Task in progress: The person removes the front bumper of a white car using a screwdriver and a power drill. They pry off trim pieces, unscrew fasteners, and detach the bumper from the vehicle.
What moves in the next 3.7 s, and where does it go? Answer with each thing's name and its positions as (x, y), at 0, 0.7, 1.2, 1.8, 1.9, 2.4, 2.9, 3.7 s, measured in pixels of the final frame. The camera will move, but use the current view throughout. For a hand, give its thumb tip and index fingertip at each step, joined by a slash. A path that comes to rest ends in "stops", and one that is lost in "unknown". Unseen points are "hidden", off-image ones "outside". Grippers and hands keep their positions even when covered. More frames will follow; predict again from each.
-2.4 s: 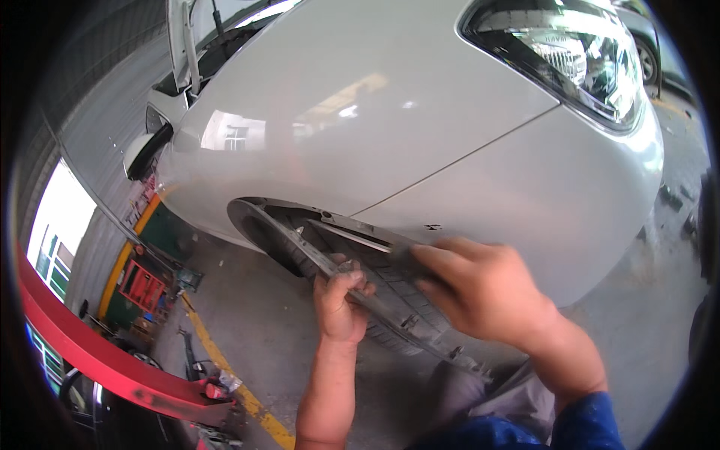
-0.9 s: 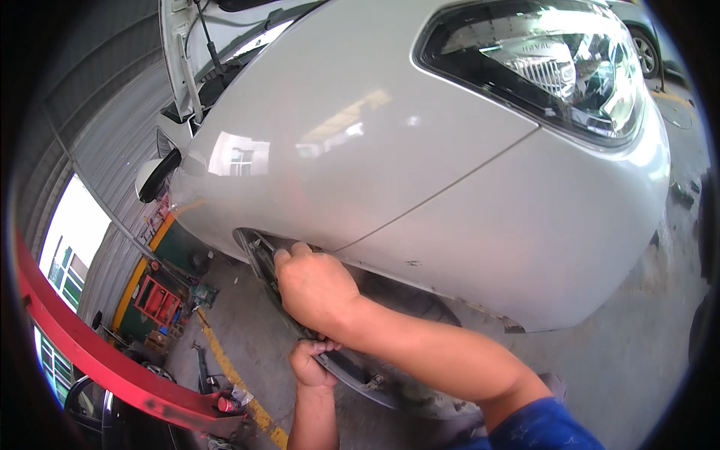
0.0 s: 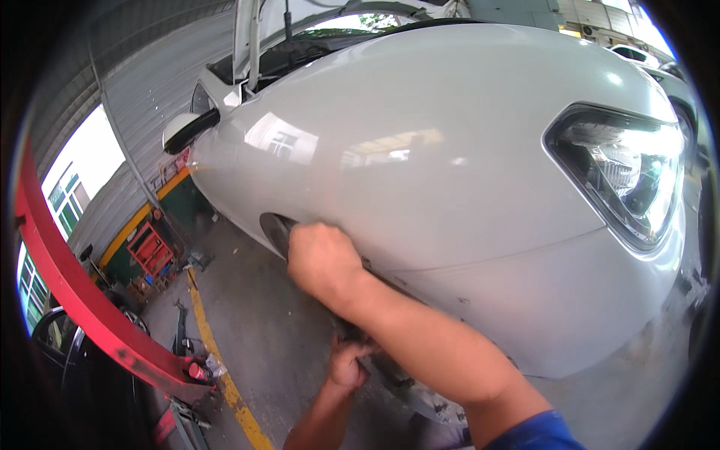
black and yellow screwdriver: hidden (310, 231) (300, 234) (295, 225) stops
black wheel arch trim: (281, 238) (316, 240) (310, 255) (307, 251) (311, 255) stops
left hand: (365, 349)/(368, 325) (357, 282)/(370, 276) (332, 276)/(349, 270) (327, 278)/(351, 268) (332, 282)/(355, 275) (333, 271)/(355, 265) (331, 268)/(349, 259) (340, 272)/(358, 265)
right hand: (303, 249)/(306, 252) (321, 244)/(329, 239) (308, 263)/(310, 242) (300, 254)/(304, 232) (300, 247)/(303, 227) (302, 248)/(302, 225) (301, 256)/(302, 232) (298, 247)/(301, 226)

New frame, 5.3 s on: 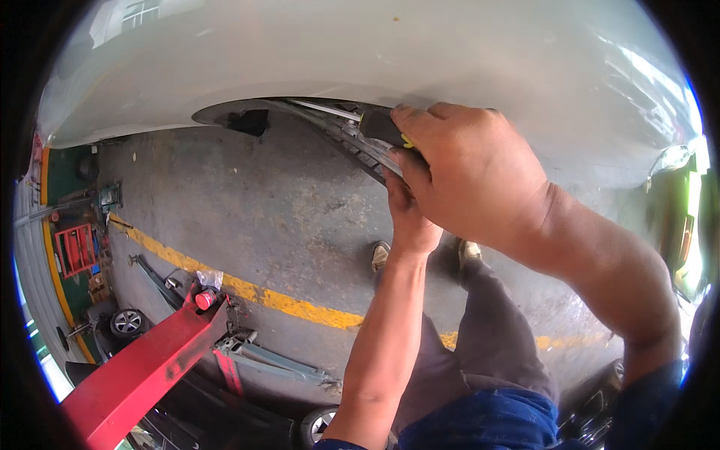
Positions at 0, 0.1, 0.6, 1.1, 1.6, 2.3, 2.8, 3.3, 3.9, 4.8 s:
black and yellow screwdriver: (364, 120) (365, 116) (366, 140) (355, 135) (357, 127) (565, 298) (537, 380) (486, 409) (508, 388) (472, 400)
black wheel arch trim: (354, 139) (357, 136) (342, 137) (334, 137) (361, 155) (360, 152) (384, 152) (402, 164) (399, 171) (428, 125)
left hand: (428, 164)/(414, 138) (430, 167)/(413, 140) (438, 176)/(412, 147) (443, 178)/(416, 145) (441, 187)/(409, 153) (432, 181)/(400, 159) (424, 158)/(392, 139) (395, 134)/(389, 135) (405, 153)/(397, 148) (470, 239)/(461, 236)
right hand: (412, 155)/(428, 148) (412, 156)/(423, 144) (401, 166)/(420, 181) (394, 166)/(412, 173) (390, 140)/(407, 174) (574, 327)/(578, 310) (531, 397)/(539, 389) (484, 415)/(480, 418) (503, 397)/(498, 399) (471, 403)/(464, 408)

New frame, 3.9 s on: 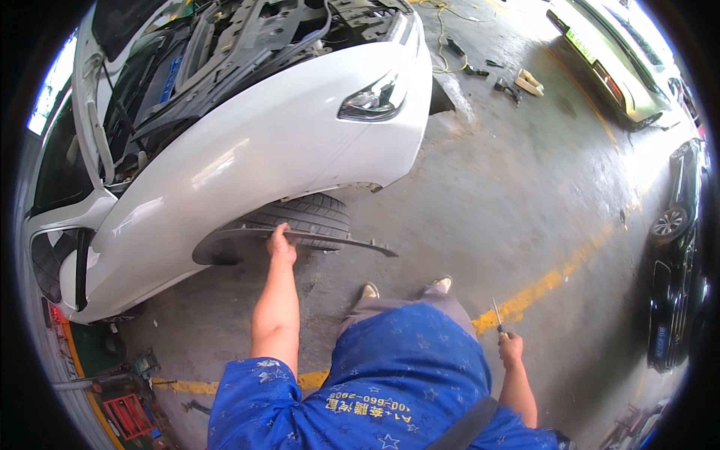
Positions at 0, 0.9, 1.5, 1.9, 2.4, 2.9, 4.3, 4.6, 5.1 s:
black and yellow screwdriver: (499, 325) (489, 359) (533, 247) (566, 206) (567, 127) (514, 38) outside outside outside
black wheel arch trim: (287, 234) (286, 206) hidden hidden hidden hidden hidden hidden hidden
left hand: (284, 225)/(283, 225) (359, 244)/(357, 247) (408, 210)/(406, 212) (474, 100)/(467, 99) (449, 92)/(450, 95) (446, 71)/(446, 72) (376, 20)/(380, 21) outside/(330, 2) (344, 6)/(346, 8)
right hand: (502, 335)/(501, 340) (489, 361)/(488, 369) (532, 249)/(534, 256) (565, 207)/(563, 213) (564, 129)/(567, 133) (515, 38)/(518, 41) outside outside outside

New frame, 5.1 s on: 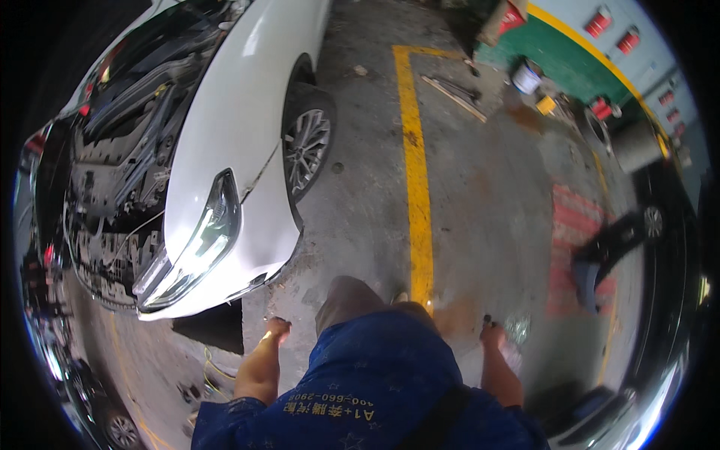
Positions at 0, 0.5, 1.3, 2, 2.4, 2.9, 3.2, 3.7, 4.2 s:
black and yellow screwdriver: (487, 321) (455, 260) (389, 158) (359, 195) (334, 205) (336, 200) (329, 218) (316, 253) (314, 261)
black wheel arch trim: (288, 96) (288, 96) (288, 96) (288, 96) (288, 96) (288, 96) (288, 96) (276, 161) (276, 179)
left hand: (289, 329)/(286, 330) (348, 294)/(352, 302) (421, 287)/(420, 288) (362, 259)/(358, 260) (305, 230)/(296, 239) (314, 217)/(303, 217) (327, 222)/(334, 217) (323, 255)/(324, 261) (318, 265)/(323, 271)
right hand: (483, 321)/(486, 327) (450, 188)/(459, 190) (394, 158)/(398, 155) (369, 194)/(369, 191) (345, 204)/(339, 197) (346, 199)/(341, 196) (341, 226)/(332, 220) (291, 210)/(286, 202) (292, 219)/(290, 217)

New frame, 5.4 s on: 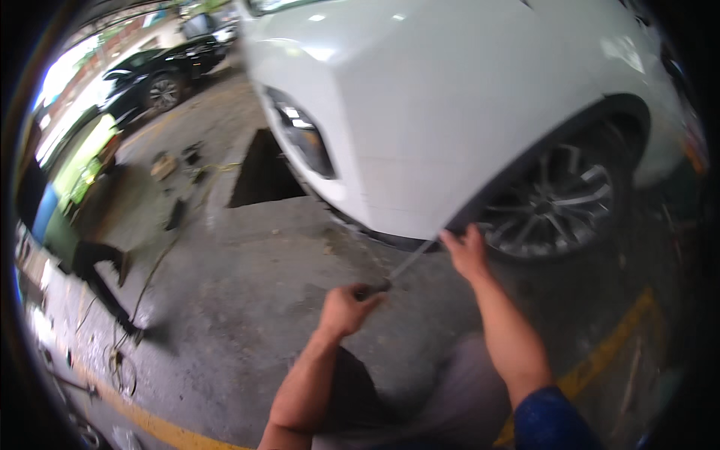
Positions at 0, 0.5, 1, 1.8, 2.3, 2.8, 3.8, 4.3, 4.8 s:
black and yellow screwdriver: (387, 282) (387, 280) (391, 258) (392, 274) (399, 238) (400, 228) (493, 255) (567, 304) (529, 155)
black wheel arch trim: (546, 143) (542, 152) (542, 157) (549, 151) (552, 142) (559, 140) (558, 142) (568, 128) (561, 137)
left hand: (382, 297)/(370, 293) (381, 290)/(377, 299) (388, 269)/(371, 279) (379, 301)/(373, 295) (379, 256)/(380, 260) (381, 250)/(376, 230) (485, 292)/(478, 271) (484, 242)/(456, 210) (488, 240)/(472, 217)
right hand: (440, 236)/(455, 226) (442, 238)/(455, 220) (447, 242)/(459, 225) (452, 228)/(475, 212) (448, 229)/(469, 220) (453, 232)/(475, 224) (486, 279)/(498, 247) (553, 326)/(553, 328) (570, 212)/(576, 163)

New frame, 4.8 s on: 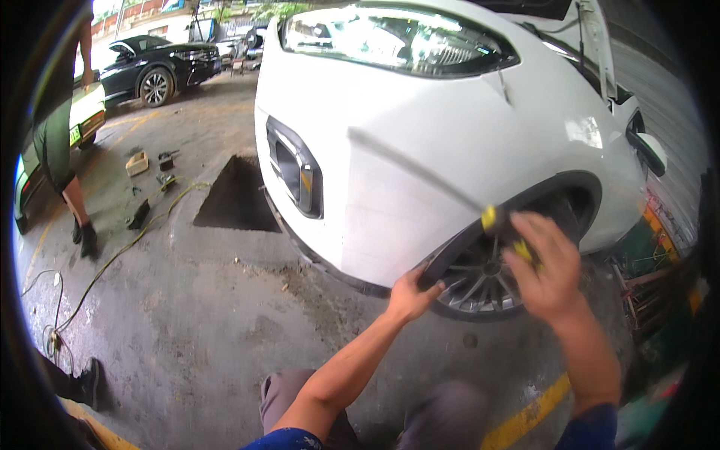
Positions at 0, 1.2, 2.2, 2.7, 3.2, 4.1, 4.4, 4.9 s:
black and yellow screwdriver: (486, 215) (510, 234) (448, 198) (438, 222) (475, 199) hidden hidden (546, 150)
black wheel arch trim: (512, 205) (497, 218) (491, 219) (551, 182) (491, 225) (528, 201) stops
left hand: (443, 287)/(429, 269) (440, 281)/(427, 282) (440, 284)/(427, 282) (423, 284)/(420, 283) (442, 290)/(434, 290) (441, 295)/(435, 288) (438, 300)/(429, 298) (442, 303)/(438, 296)
right hand: (513, 254)/(519, 220) (540, 240)/(536, 222) (377, 169)/(395, 172) (354, 202)/(367, 206) (460, 116)/(468, 148) (426, 165)/(445, 183) (451, 296)/(461, 296) (529, 66)/(526, 83)

